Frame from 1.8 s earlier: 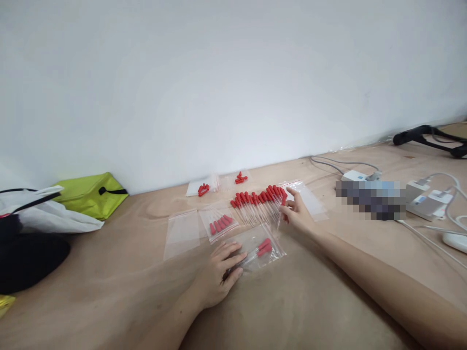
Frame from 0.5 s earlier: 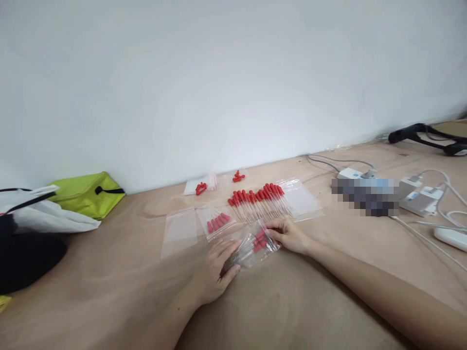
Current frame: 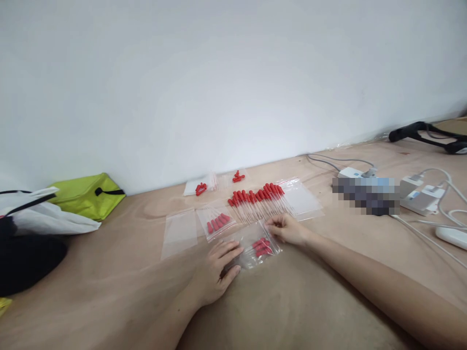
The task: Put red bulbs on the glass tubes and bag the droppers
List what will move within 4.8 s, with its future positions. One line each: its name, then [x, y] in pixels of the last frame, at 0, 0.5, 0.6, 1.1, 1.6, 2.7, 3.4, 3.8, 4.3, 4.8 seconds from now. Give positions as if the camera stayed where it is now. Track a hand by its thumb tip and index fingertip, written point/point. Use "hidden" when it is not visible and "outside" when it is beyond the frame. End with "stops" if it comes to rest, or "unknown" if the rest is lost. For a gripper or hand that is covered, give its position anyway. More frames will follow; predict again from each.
glass dropper with red bulb: hidden hidden hidden [280, 205] [276, 217] [254, 240] hidden hidden hidden hidden
glass dropper with red bulb: hidden hidden hidden hidden hidden hidden hidden [260, 197] [281, 213] [278, 220]
right hand: [263, 227]/[268, 234] [256, 205]/[254, 201] [256, 205]/[254, 200] [274, 209]/[283, 186] [278, 212]/[283, 209] [265, 234]/[266, 239] [257, 206]/[254, 203] [262, 206]/[259, 193] [277, 212]/[285, 199] [276, 215]/[284, 208]

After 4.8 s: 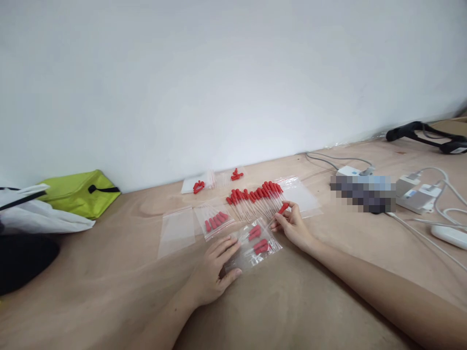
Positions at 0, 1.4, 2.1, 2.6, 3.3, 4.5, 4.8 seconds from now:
clear zip bag: [251, 244] [249, 245] [251, 235] [224, 233] [214, 216] stops
clear zip bag: [177, 232] [177, 232] [177, 232] [177, 232] [176, 228] [249, 249] [250, 250]
glass dropper with red bulb: [277, 218] [252, 238] hidden hidden hidden hidden hidden
left hand: [238, 270]/[243, 245] [237, 270]/[242, 245] [225, 249]/[222, 232] [226, 223]/[221, 218] [185, 231]/[174, 229] [244, 281]/[252, 258] [244, 282]/[254, 258]
right hand: [275, 213]/[282, 206] [260, 228]/[258, 232] [264, 220]/[263, 222] [253, 244]/[257, 243] [257, 240]/[261, 241] unknown

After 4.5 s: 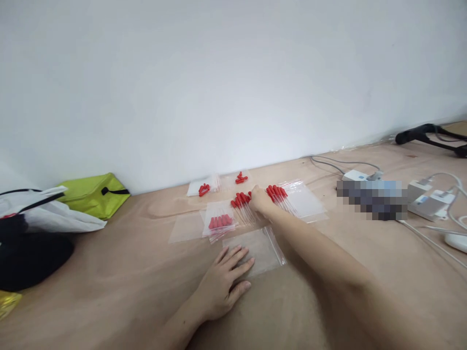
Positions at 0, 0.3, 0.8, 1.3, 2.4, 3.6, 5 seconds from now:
glass dropper with red bulb: hidden [271, 202] [286, 218] [288, 217] [268, 245] [258, 251] [255, 246]
left hand: [248, 285]/[257, 262] [249, 285]/[258, 262] [249, 284]/[257, 261] [249, 283]/[257, 261] [249, 283]/[258, 262] [240, 269]/[244, 254] [236, 262]/[242, 251]

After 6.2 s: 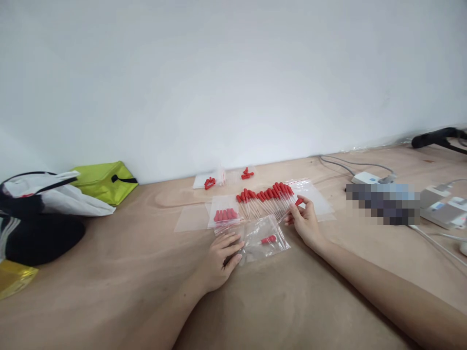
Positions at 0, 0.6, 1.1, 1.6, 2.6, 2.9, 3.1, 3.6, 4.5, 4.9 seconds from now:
glass dropper with red bulb: [290, 211] [263, 232] hidden hidden hidden hidden hidden hidden hidden hidden
glass dropper with red bulb: hidden hidden hidden [252, 200] [291, 210] [280, 219] [269, 229] hidden hidden hidden
glass dropper with red bulb: hidden hidden hidden hidden hidden hidden hidden hidden [271, 193] [290, 213]
right hand: [291, 203]/[297, 198] [275, 228]/[280, 223] [275, 215]/[273, 218] [247, 199]/[250, 191] [294, 203]/[298, 197] [287, 211]/[288, 211] [276, 222]/[280, 223] [275, 216]/[276, 223] [270, 197]/[272, 180] [288, 209]/[296, 197]

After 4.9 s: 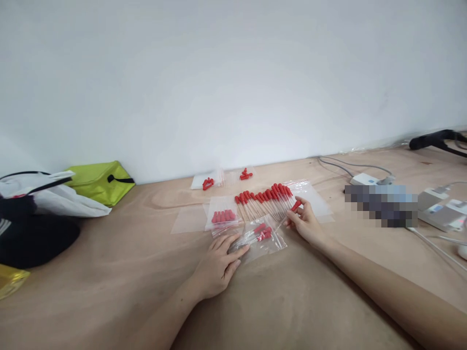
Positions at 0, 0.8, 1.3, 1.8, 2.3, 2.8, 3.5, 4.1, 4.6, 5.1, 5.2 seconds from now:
glass dropper with red bulb: [288, 215] [276, 227] [269, 235] [260, 242] hidden hidden hidden hidden hidden hidden hidden
glass dropper with red bulb: hidden hidden hidden hidden hidden hidden [268, 203] [291, 215] [289, 220] [276, 230] [272, 232]
right hand: [287, 210]/[294, 199] [289, 216]/[289, 217] [277, 229]/[281, 230] [273, 237]/[276, 240] [273, 236]/[271, 234] [275, 217]/[274, 217] [269, 207]/[265, 203] [288, 211]/[301, 196] [293, 215]/[294, 215] [280, 228]/[285, 227] [278, 230]/[280, 231]

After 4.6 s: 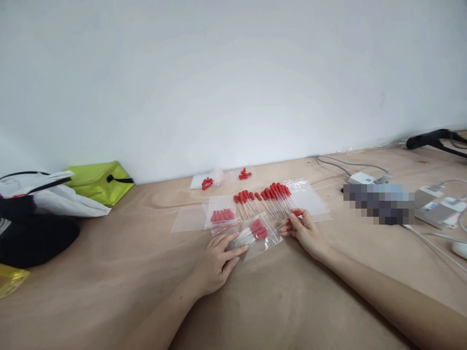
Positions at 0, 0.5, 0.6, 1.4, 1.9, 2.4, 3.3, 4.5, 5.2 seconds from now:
clear zip bag: [255, 236] [254, 237] [253, 237] [253, 238] [252, 237] [258, 245] [186, 254] [185, 230] [185, 230]
clear zip bag: [188, 218] [188, 218] [188, 218] [188, 218] [188, 218] [188, 218] [188, 218] [189, 208] [246, 238]
glass dropper with red bulb: [287, 219] [275, 229] [271, 231] [261, 242] hidden hidden hidden hidden hidden
left hand: [235, 256]/[249, 250] [236, 257]/[248, 247] [236, 258]/[247, 247] [239, 261]/[246, 244] [239, 261]/[246, 243] [236, 266]/[249, 249] [194, 267]/[210, 261] [190, 204]/[188, 206] [239, 254]/[243, 257]
right hand: [291, 213]/[292, 214] [278, 226]/[283, 225] [276, 228]/[278, 229] [272, 233]/[278, 238] [272, 230]/[277, 235] [267, 237]/[274, 234] [250, 259]/[251, 255] [256, 253]/[256, 251] [255, 269]/[254, 227]

